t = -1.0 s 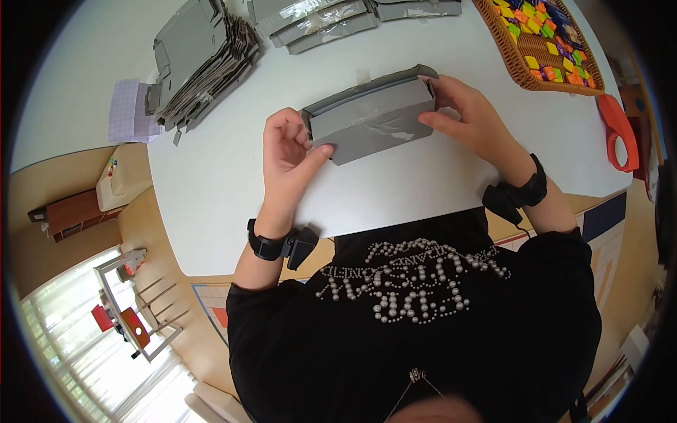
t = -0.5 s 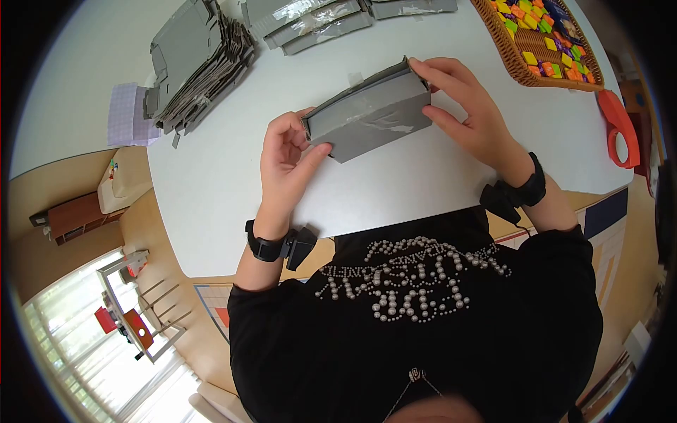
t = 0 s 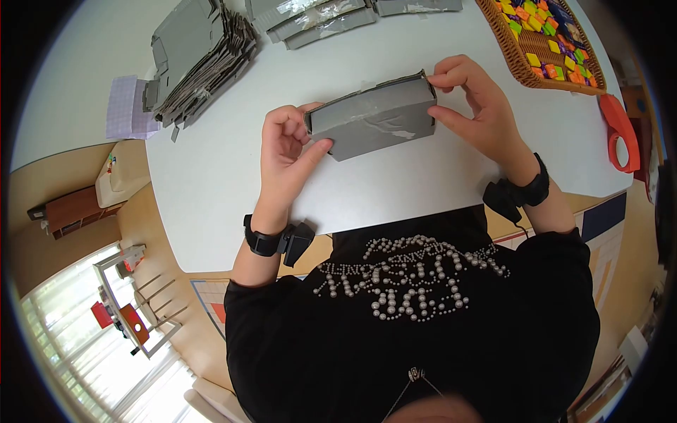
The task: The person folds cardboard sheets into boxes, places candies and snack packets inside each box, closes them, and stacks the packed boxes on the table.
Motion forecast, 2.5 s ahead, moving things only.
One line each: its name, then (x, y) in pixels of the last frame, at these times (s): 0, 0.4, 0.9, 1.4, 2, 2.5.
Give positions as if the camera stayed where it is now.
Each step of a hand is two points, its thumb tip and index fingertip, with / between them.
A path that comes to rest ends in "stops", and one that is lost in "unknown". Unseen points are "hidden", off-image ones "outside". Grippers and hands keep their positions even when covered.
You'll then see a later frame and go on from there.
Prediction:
gray cardboard box: (372, 116) (375, 122) (373, 148) (363, 168) (372, 188) (380, 193)
left hand: (331, 144)/(307, 112) (332, 148)/(320, 118) (324, 142)/(323, 117) (323, 133)/(340, 132) (343, 145)/(357, 145) (354, 157)/(369, 153)
right hand: (435, 110)/(429, 80) (435, 114)/(425, 91) (430, 121)/(426, 106) (421, 151)/(410, 134) (400, 166)/(405, 156) (395, 174)/(394, 155)

